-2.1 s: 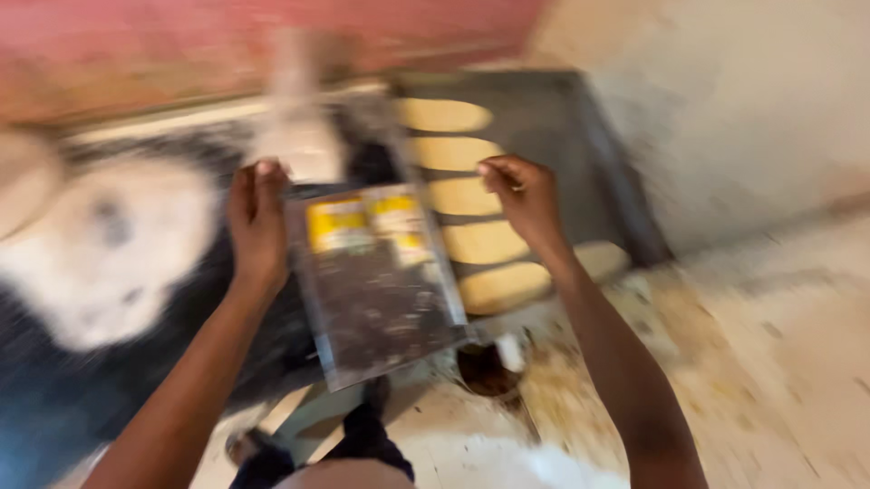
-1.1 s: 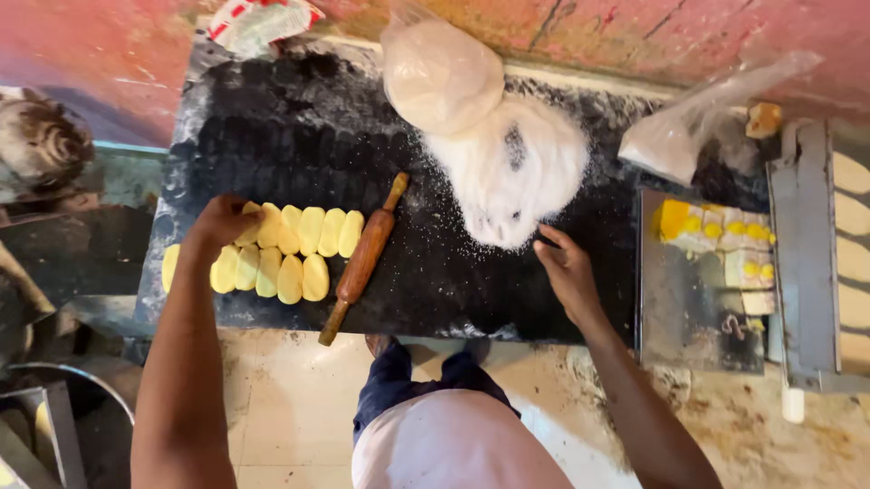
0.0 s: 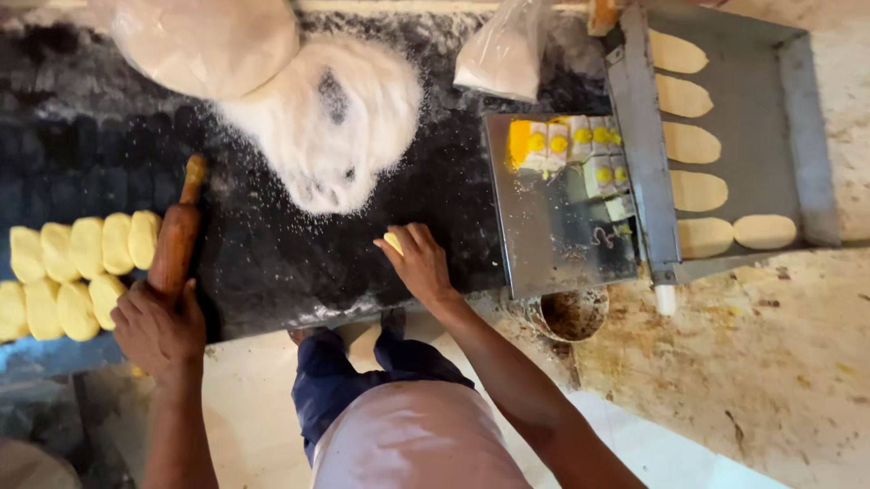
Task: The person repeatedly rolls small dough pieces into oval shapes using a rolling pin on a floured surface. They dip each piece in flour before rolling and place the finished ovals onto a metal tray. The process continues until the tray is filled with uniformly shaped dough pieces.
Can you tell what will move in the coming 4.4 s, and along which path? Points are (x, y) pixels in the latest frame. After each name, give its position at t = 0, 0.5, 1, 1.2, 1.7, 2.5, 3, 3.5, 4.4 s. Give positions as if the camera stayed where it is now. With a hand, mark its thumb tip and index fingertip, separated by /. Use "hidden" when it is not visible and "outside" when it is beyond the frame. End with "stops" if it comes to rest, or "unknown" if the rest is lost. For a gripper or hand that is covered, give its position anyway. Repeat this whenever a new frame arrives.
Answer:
wooden rolling pin: (171, 258) (285, 273) (301, 281) (366, 277) (372, 301) (306, 279) (253, 273) (368, 237) (358, 291)
yellow dough piece: (393, 244) (379, 243) (387, 260) (387, 260) (387, 260) (387, 260) (400, 249) (412, 243) (412, 243)
left hand: (196, 283)/(152, 292) (297, 299)/(259, 284) (309, 309)/(273, 293) (361, 305)/(327, 284) (367, 317)/(334, 294) (311, 305)/(277, 295) (274, 292)/(230, 289) (371, 260)/(348, 220) (348, 294)/(332, 251)
right hand: (374, 247)/(392, 228) (356, 251)/(384, 205) (364, 217)/(373, 173) (389, 210)/(389, 204) (414, 240)/(416, 239) (402, 225)/(404, 202) (402, 217)/(410, 212) (424, 206)/(429, 206) (432, 263)/(433, 260)

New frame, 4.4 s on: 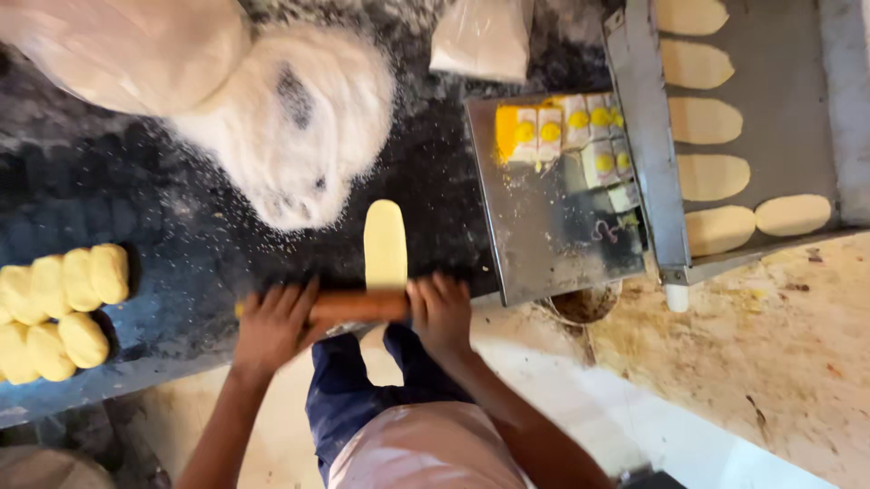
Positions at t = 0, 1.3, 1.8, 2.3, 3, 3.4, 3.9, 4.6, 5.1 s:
wooden rolling pin: (349, 306) (353, 259) (355, 252) (330, 324) (144, 258) (99, 296) (67, 310) (173, 317) hidden
yellow dough piece: (386, 250) (386, 250) (386, 250) (386, 250) (391, 136) (336, 125) (315, 137) (412, 135) (848, 172)
left hand: (328, 315)/(308, 272) (343, 281)/(313, 239) (331, 245)/(302, 225) (308, 335)/(287, 304) (200, 287)/(140, 271) (164, 308)/(110, 286) (156, 285)/(114, 258) (358, 162)/(364, 135) (749, 177)/(759, 149)
right hand: (413, 278)/(415, 274) (417, 228)/(424, 229) (420, 205)/(423, 201) (418, 287)/(418, 272) (411, 96)/(415, 86) (374, 184)/(369, 173) (347, 182)/(337, 173) (459, 87)/(461, 59) (869, 156)/(865, 149)

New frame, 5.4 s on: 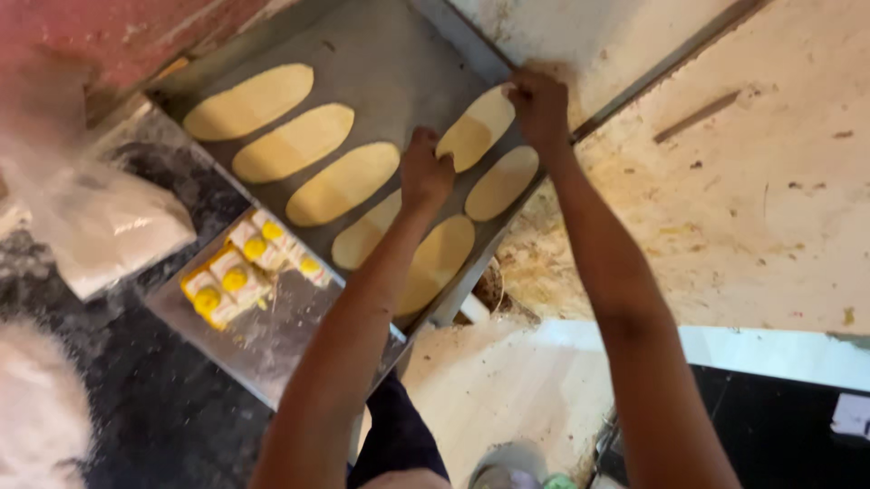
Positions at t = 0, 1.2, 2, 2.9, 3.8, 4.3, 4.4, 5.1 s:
yellow dough piece: (476, 128) hidden (278, 279) stops
left hand: (450, 155)/(436, 137) outside outside outside outside outside outside outside
right hand: (505, 89)/(508, 82) outside outside outside (115, 488)/(139, 468) outside/(198, 483) outside/(168, 476) outside

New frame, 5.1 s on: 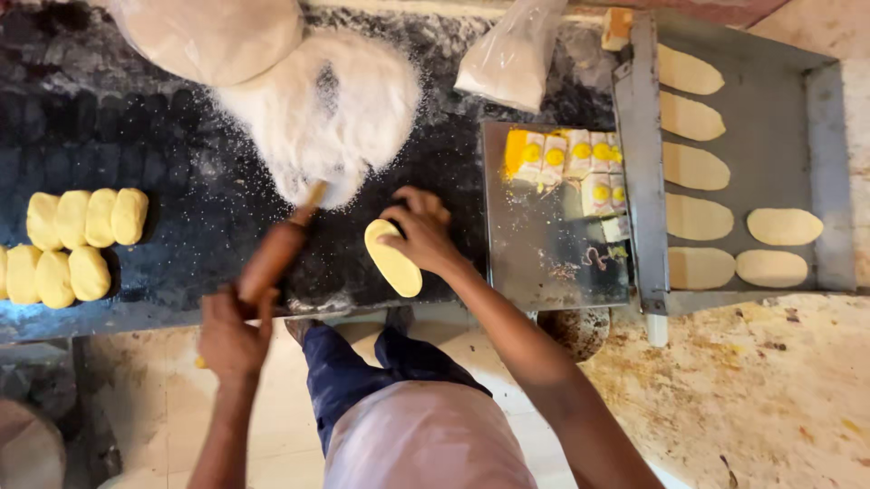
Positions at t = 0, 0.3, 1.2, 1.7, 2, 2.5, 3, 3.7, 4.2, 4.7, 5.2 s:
wooden rolling pin: (266, 269) (233, 274) (361, 245) (365, 230) (351, 241) (352, 223) (287, 273) (177, 227) (186, 212) (163, 231) (163, 231)
yellow dough piece: (393, 258) (396, 271) (391, 243) (391, 243) (391, 243) (391, 243) (391, 243) (392, 60) (396, 93) (351, 66) (676, 192)
left hand: (274, 296)/(242, 287) (246, 292)/(204, 288) (348, 265)/(335, 221) (355, 223)/(334, 201) (336, 237)/(312, 212) (328, 201)/(309, 188) (269, 297)/(249, 271) (210, 236)/(153, 204) (209, 201)/(185, 167) (316, 109)/(319, 86) (607, 192)/(621, 168)
right hand: (387, 237)/(393, 215) (394, 256)/(399, 248) (417, 232)/(421, 235) (428, 196)/(434, 202) (420, 211)/(422, 209) (423, 178)/(424, 172) (417, 223)/(424, 204) (439, 92)/(442, 82) (413, 161)/(401, 147) (419, 41)/(418, 23) (715, 171)/(712, 170)

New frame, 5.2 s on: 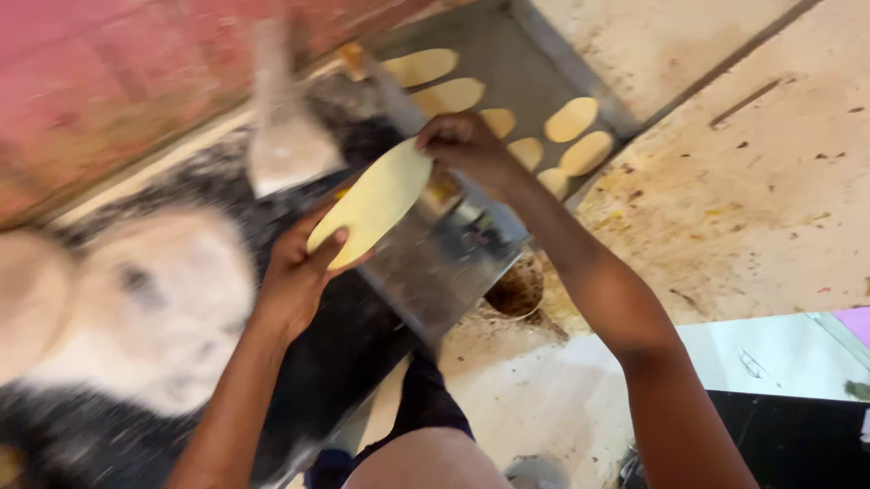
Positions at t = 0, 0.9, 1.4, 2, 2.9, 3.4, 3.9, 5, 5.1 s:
wooden rolling pin: outside outside outside outside outside (189, 473) (188, 469) (237, 419) (215, 407)
yellow dough piece: (371, 204) (536, 97) (466, 112) stops
yellow dough piece: outside outside outside outside (262, 373) (252, 376) (267, 397) (280, 389) (280, 389)
left hand: (345, 229)/(350, 201) (369, 142)/(372, 121) (150, 282)/(113, 275) outside outside (211, 486)/outside (218, 481)/(171, 486) (249, 425)/(211, 430) (214, 411)/(178, 413)
right hand: (422, 148)/(420, 148) (554, 88)/(548, 79) (131, 245)/(143, 216) (167, 402)/(173, 372) (261, 378)/(267, 346) (247, 388)/(256, 352) (208, 397)/(201, 333) (242, 335)/(244, 330) (222, 326)/(226, 322)

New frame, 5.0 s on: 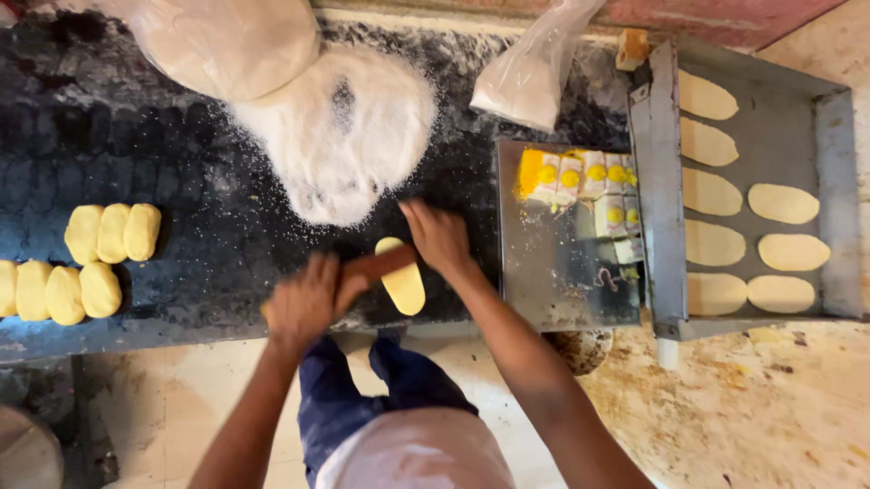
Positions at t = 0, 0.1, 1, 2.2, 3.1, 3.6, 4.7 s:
wooden rolling pin: (360, 273) (353, 251) (235, 272) (377, 269) (206, 247) (191, 236) (216, 276)
yellow dough piece: (400, 276) (400, 276) (406, 268) (409, 258) (407, 264) (433, 70) (402, 122)
left hand: (363, 285)/(329, 263) (350, 253)/(320, 231) (244, 292)/(203, 285) (363, 282)/(352, 239) (222, 271)/(186, 277) (211, 254)/(163, 227) (338, 153)/(341, 135)
right hand: (408, 213)/(409, 210) (399, 193)/(401, 192) (410, 237)/(411, 221) (442, 252)/(444, 249) (404, 217)/(410, 208) (436, 91)/(441, 80) (448, 82)/(448, 77)

